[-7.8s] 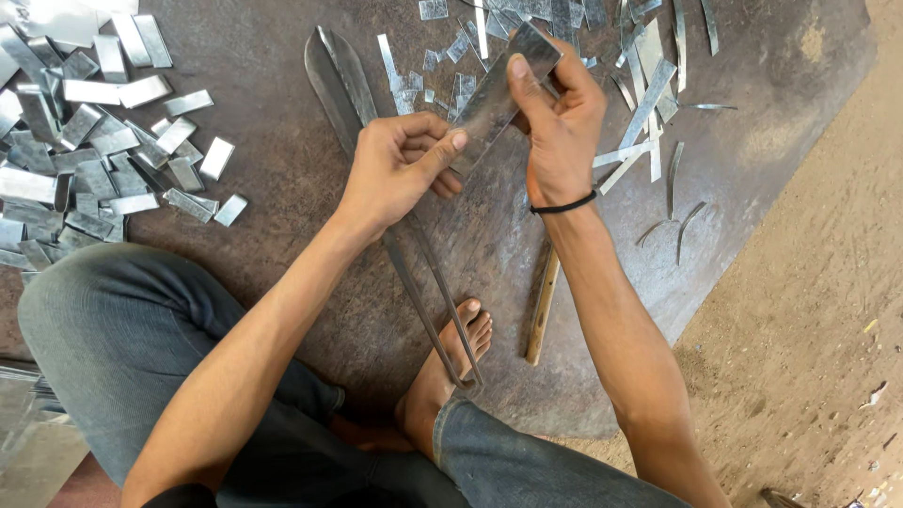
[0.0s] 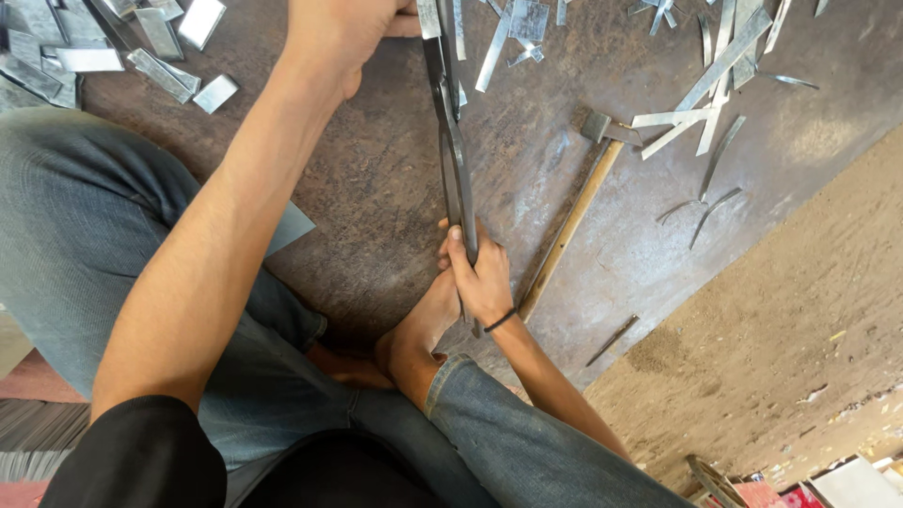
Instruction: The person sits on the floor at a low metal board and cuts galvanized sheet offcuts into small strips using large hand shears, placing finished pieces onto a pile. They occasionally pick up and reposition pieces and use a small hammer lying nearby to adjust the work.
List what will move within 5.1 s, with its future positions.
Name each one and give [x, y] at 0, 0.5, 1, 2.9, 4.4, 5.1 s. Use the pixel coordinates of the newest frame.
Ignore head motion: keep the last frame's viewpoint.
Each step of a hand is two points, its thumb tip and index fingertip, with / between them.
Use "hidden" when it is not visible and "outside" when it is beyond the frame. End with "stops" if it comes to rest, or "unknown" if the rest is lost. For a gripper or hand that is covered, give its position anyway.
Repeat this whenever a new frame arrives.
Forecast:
large iron hand shears: [446, 102] [427, 96] [419, 170] [464, 115] [465, 131] [470, 122]
rectangular galvanized sheet piece: hidden hidden [509, 102] hidden [495, 75] hidden
right hand: [453, 228]/[444, 229] [440, 236]/[479, 203] [481, 171]/[535, 69] [466, 112]/[492, 78] [487, 103]/[482, 102] [460, 118]/[474, 87]

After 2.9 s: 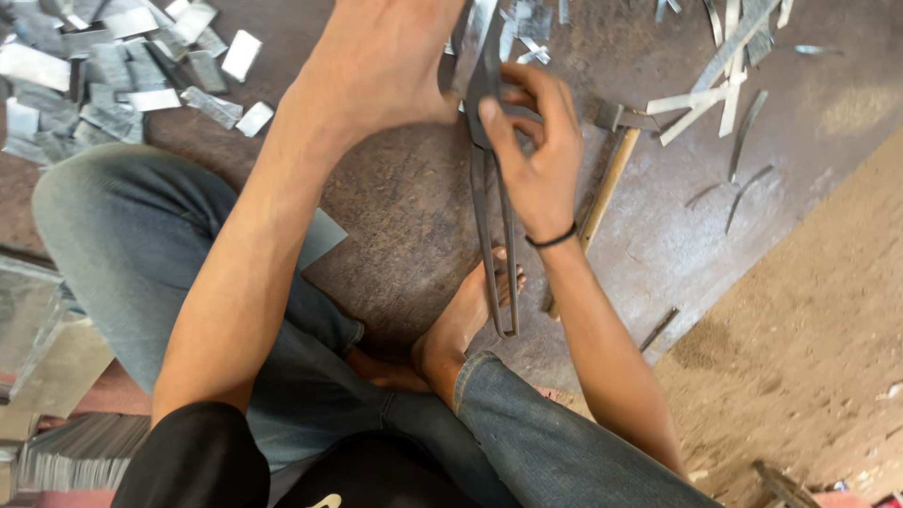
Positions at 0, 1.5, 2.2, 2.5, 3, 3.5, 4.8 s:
large iron hand shears: [481, 116] [483, 132] [488, 120] [482, 116] [517, 156] [550, 219] [641, 251]
right hand: [482, 113]/[505, 79] [501, 102]/[497, 102] [477, 120]/[488, 90] [456, 154]/[497, 103] [488, 185]/[550, 147] [487, 206]/[532, 178] [523, 190]/[523, 168]

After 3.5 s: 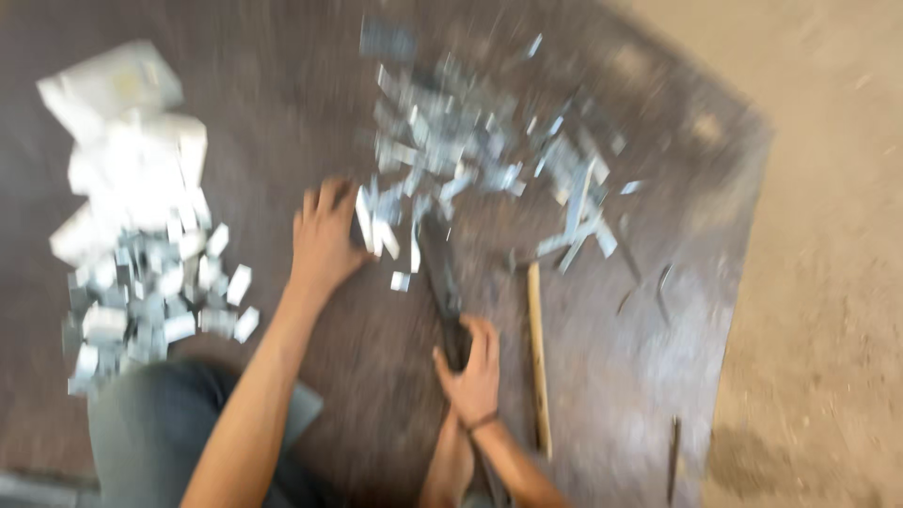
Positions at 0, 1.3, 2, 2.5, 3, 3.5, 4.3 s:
large iron hand shears: [453, 333] [434, 337] stops
small narrow metal strip: hidden [458, 329] [458, 327] [454, 326] [446, 316] stops
left hand: [371, 259]/[357, 187] [448, 375]/[474, 279] [446, 379]/[477, 300] [449, 375]/[472, 306] [447, 317]/[445, 314] [446, 310]/[446, 306] [447, 303]/[447, 300]
right hand: [438, 351]/[466, 320] [458, 329]/[456, 314] [465, 327]/[460, 320] [453, 331]/[455, 327] [442, 339]/[438, 322] [445, 322]/[443, 319] [445, 321]/[441, 325]

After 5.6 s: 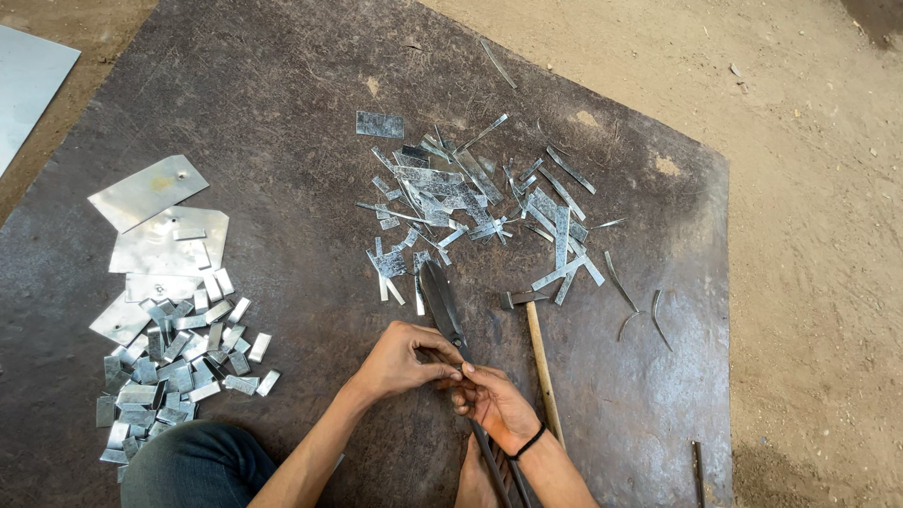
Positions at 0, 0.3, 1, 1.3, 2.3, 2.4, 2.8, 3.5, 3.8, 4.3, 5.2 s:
small narrow metal strip: [461, 370] [464, 368] [460, 362] [463, 362] [462, 354] [463, 354] [464, 351] hidden hidden hidden hidden
long galvanized metal strip: [480, 176] [480, 176] [480, 176] [480, 176] [480, 176] [480, 176] [480, 176] [480, 176] [464, 165] [489, 138] [491, 120]
left hand: [455, 372]/[459, 357] [454, 369]/[457, 353] [459, 366]/[463, 345] [458, 362]/[463, 350] [458, 354]/[461, 343] [457, 352]/[461, 340] [451, 345]/[455, 336] [245, 296]/[234, 284] [257, 269]/[229, 254] [355, 282]/[342, 266] [351, 294]/[342, 272]
right hand: [470, 364]/[455, 376] [470, 361]/[455, 374] [454, 381]/[459, 361] [458, 380]/[462, 360] [466, 366]/[467, 351] [465, 365]/[468, 350] [469, 359]/[470, 344] [479, 333]/[478, 317] [498, 208]/[500, 197] [490, 204]/[505, 200] [493, 195]/[504, 197]

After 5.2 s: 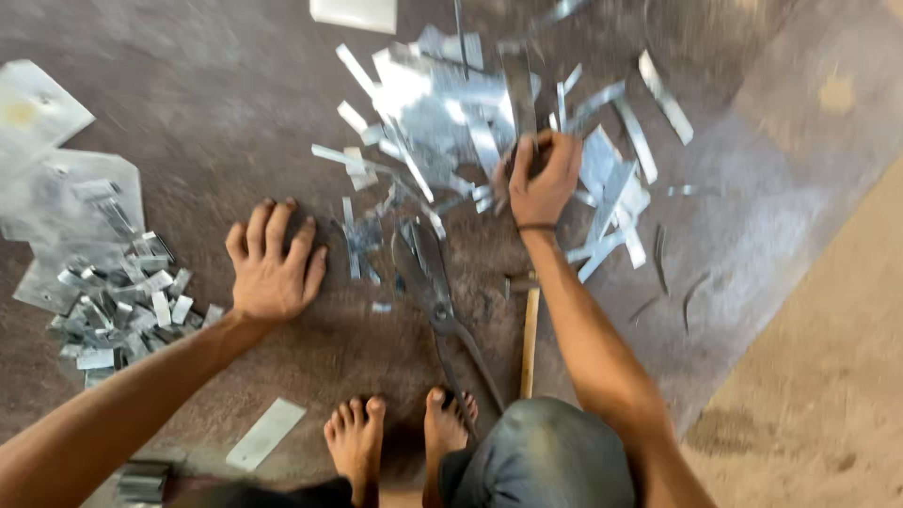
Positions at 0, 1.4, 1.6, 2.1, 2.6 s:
large iron hand shears: [442, 313] [455, 277] [450, 281] [439, 308] [445, 307]
long galvanized metal strip: [521, 96] [263, 369] [293, 357] [322, 361] [320, 360]
left hand: [321, 253]/[310, 224] [306, 287]/[300, 266] [326, 282]/[321, 269] [348, 280]/[356, 271] [353, 277]/[357, 269]
right hand: [524, 139]/[541, 141] [461, 426]/[479, 419] [469, 441]/[471, 419] [464, 467]/[468, 456] [462, 443]/[466, 467]

